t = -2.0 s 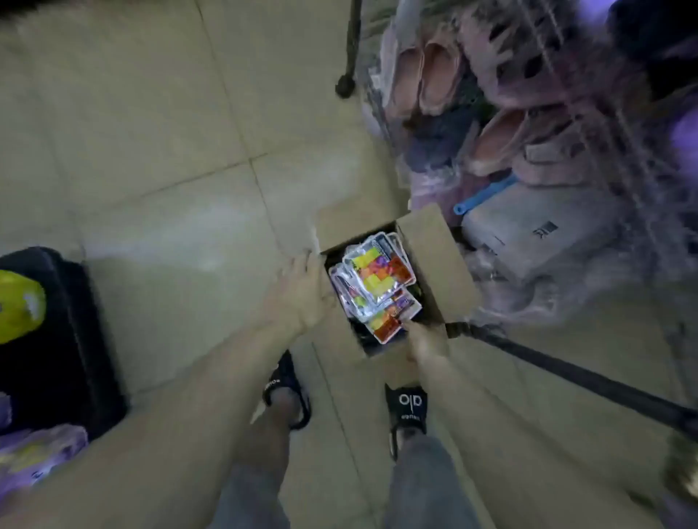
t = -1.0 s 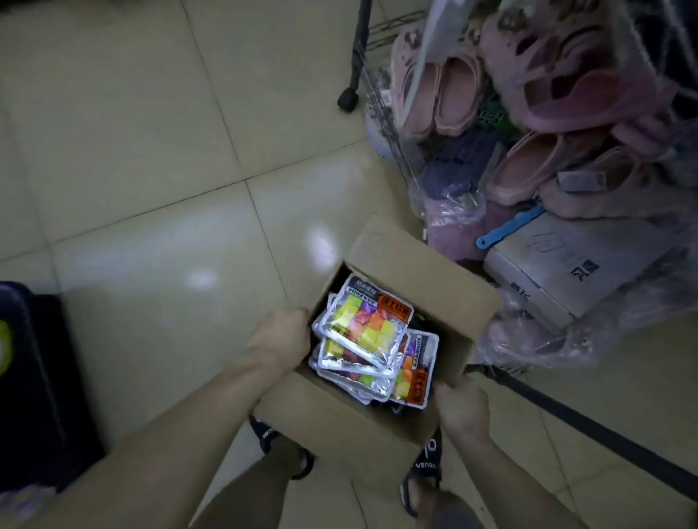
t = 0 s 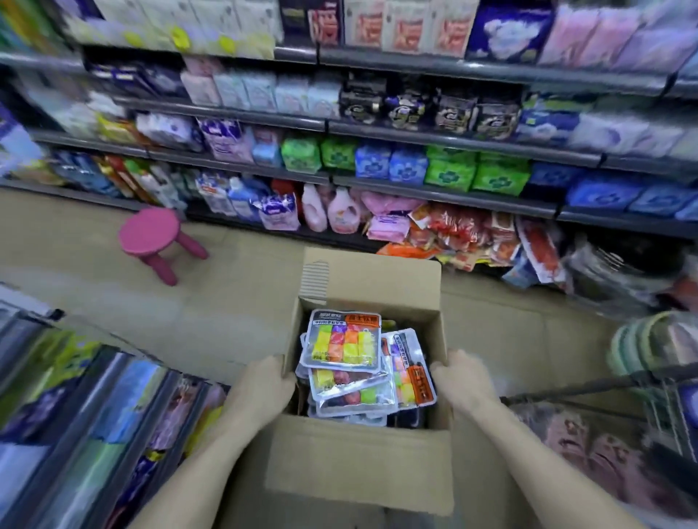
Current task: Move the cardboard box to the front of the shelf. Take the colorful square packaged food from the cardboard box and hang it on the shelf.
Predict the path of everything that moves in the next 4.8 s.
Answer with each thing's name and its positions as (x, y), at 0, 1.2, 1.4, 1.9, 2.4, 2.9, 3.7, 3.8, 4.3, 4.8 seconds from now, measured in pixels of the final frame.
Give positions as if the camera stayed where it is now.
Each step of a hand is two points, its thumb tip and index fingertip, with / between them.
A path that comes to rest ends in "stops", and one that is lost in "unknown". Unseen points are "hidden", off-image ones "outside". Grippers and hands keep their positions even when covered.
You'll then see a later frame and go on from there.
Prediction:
open cardboard box: (369, 373) (164, 127) (121, 122) (23, 134) outside outside outside outside (47, 285) (82, 302)
left hand: (284, 376)/(281, 388) (133, 164)/(135, 160) (99, 162)/(104, 158) (8, 171)/(11, 163) outside outside outside outside (75, 290)/(79, 285) (106, 305)/(106, 299)
right hand: (441, 369)/(440, 382) (190, 109)/(196, 115) (141, 104)/(146, 103) (41, 118)/(46, 116) outside outside outside outside (19, 282)/(27, 279) (55, 302)/(62, 301)

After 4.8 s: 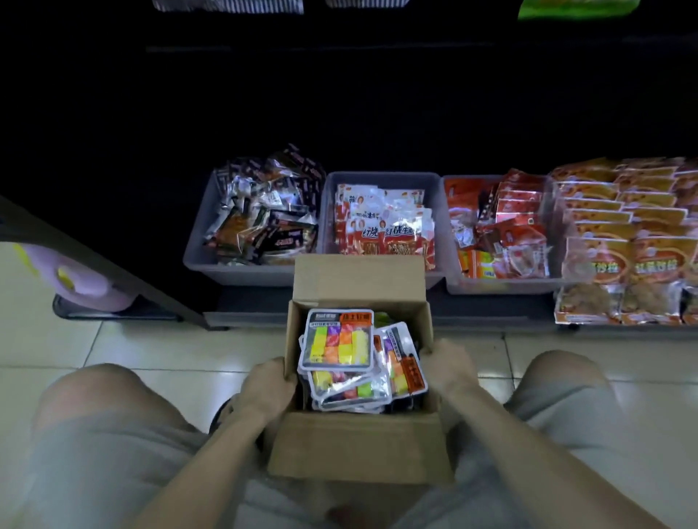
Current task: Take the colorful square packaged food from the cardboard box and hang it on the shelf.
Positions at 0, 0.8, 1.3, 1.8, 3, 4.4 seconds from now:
colorful square candy packet: (338, 339) (341, 324) (350, 331) (374, 331) (408, 328) (320, 222)
colorful square candy packet: hidden hidden (322, 330) (328, 355) (339, 332) (236, 171)
left hand: (290, 372)/(291, 384) (316, 342)/(302, 329) (329, 343)/(323, 348) (340, 362)/(323, 351) (335, 348)/(327, 329) (227, 206)/(230, 176)
right hand: (427, 353)/(425, 365) (371, 332)/(381, 317) (358, 359)/(358, 347) (386, 359)/(384, 351) (415, 344)/(419, 327) (294, 232)/(302, 197)

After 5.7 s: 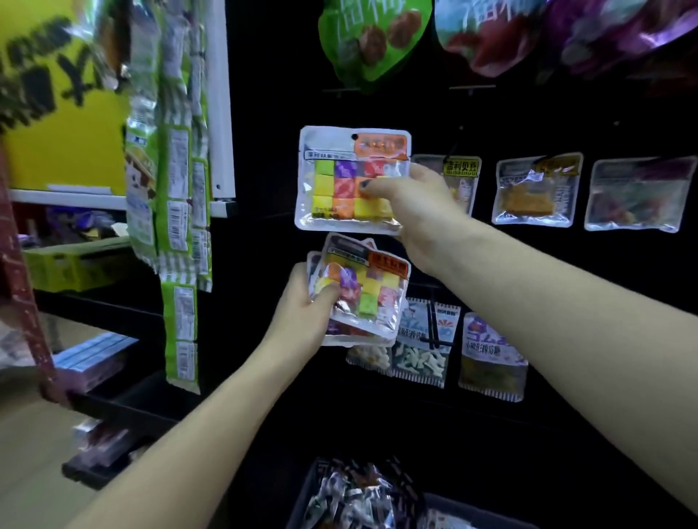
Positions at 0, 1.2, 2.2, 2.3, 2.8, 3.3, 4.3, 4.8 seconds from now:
colorful square candy packet: (353, 180) (347, 168) (367, 184) (370, 183) (369, 186) (369, 186) hidden hidden
colorful square candy packet: (361, 286) (368, 277) (366, 278) (366, 277) (371, 277) (394, 267) (343, 172) (350, 182)
colorful square candy packet: (347, 330) (371, 323) (372, 325) (373, 324) (370, 321) (369, 307) (373, 299) (351, 260)
left hand: (333, 281)/(335, 266) (354, 275)/(350, 273) (355, 280)/(349, 280) (355, 281)/(349, 281) (355, 274)/(345, 280) (368, 276)/(350, 277) (371, 282)/(352, 279) (347, 243)/(329, 239)
right hand: (358, 191)/(365, 179) (356, 179)/(362, 168) (369, 190)/(382, 204) (378, 196)/(386, 201) (374, 227)/(403, 249) (405, 271)/(416, 266) (358, 176)/(359, 158) (360, 179)/(368, 181)

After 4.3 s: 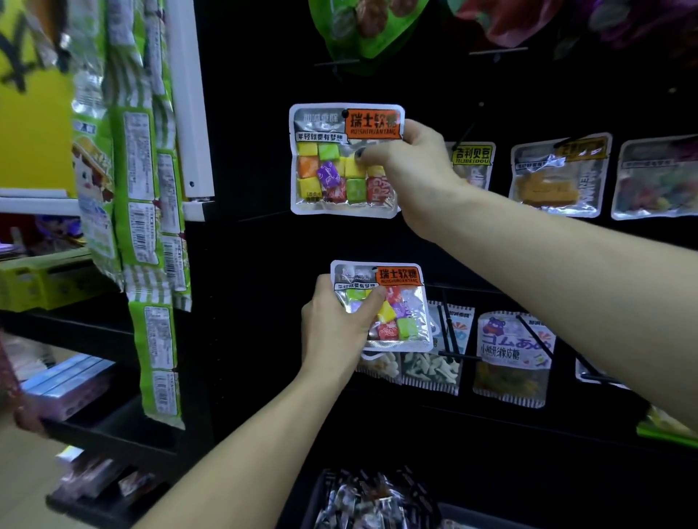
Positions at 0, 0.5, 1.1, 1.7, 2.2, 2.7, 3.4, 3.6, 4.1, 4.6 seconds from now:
colorful square candy packet: (346, 159) (353, 173) (362, 166) (362, 166) (362, 166) hidden hidden hidden hidden hidden
colorful square candy packet: (382, 307) (355, 264) (342, 244) (354, 236) (364, 213) (347, 157) (360, 172) (366, 174) (370, 170) hidden
colorful square candy packet: hidden (366, 308) (350, 295) (355, 278) (348, 271) (344, 251) (345, 252) (344, 253) (341, 231) (342, 170)
left hand: (379, 287)/(357, 284) (350, 244)/(329, 240) (331, 215)/(316, 218) (329, 215)/(320, 223) (332, 193)/(311, 204) (321, 182)/(312, 210) (319, 218)/(308, 217) (320, 224)/(311, 216) (323, 225)/(316, 190) (314, 162)/(276, 137)
right hand: (360, 167)/(360, 146) (361, 171)/(371, 173) (379, 196)/(412, 202) (377, 222)/(386, 230) (374, 202)/(375, 208) (361, 149)/(371, 145) (369, 161)/(380, 164) (375, 168)/(385, 172) (390, 177)/(416, 189) (369, 177)/(374, 154)

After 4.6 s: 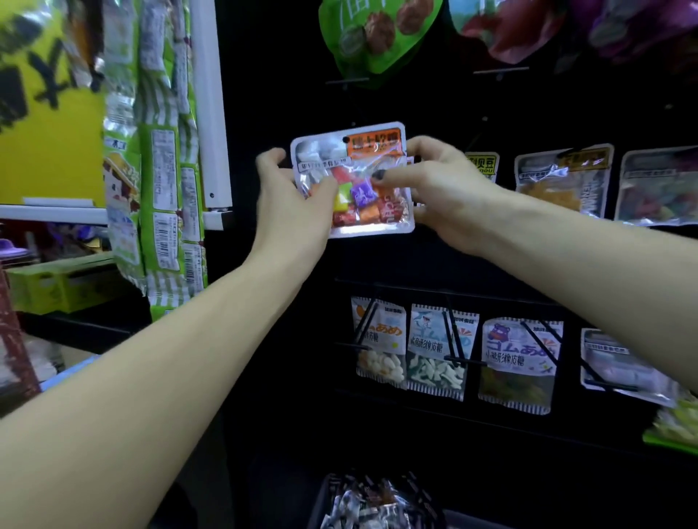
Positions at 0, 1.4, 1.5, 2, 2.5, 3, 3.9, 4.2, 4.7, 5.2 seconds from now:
colorful square candy packet: (352, 181) (364, 180) (367, 183) (377, 184) (402, 205) hidden hidden hidden hidden hidden
left hand: (325, 173)/(289, 150) (348, 187)/(318, 160) (350, 190)/(321, 163) (361, 206)/(343, 185) (448, 310)/(436, 269) outside outside outside outside outside
right hand: (377, 188)/(382, 165) (379, 189)/(383, 177) (378, 189)/(381, 179) (392, 192)/(400, 204) (473, 270)/(486, 270) outside outside outside outside outside

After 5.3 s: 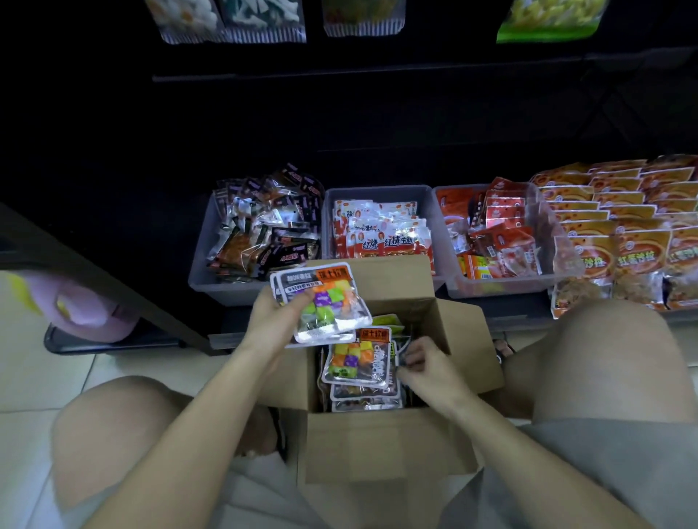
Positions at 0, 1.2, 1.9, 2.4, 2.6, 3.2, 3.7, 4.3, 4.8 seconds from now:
colorful square candy packet: (311, 316) (326, 335) hidden hidden hidden hidden hidden hidden hidden
colorful square candy packet: (324, 300) (322, 311) (348, 333) (351, 329) (349, 329) (335, 338) (311, 329) (33, 45) hidden
colorful square candy packet: (359, 357) (354, 304) (352, 298) (349, 289) (344, 289) (330, 303) (234, 286) hidden hidden
colorful square candy packet: hidden hidden hidden (413, 354) (422, 350) (431, 289) (333, 259) outside hidden
left hand: (315, 293)/(309, 285) (326, 296)/(331, 285) (347, 293)/(333, 280) (347, 290)/(331, 281) (346, 288)/(330, 279) (338, 288)/(318, 278) (283, 256)/(289, 253) unknown
right hand: (396, 372)/(405, 356) (383, 308)/(379, 299) (407, 298)/(406, 310) (418, 374)/(413, 375) (434, 363)/(422, 350) (460, 307)/(451, 275) (334, 265)/(360, 226) unknown

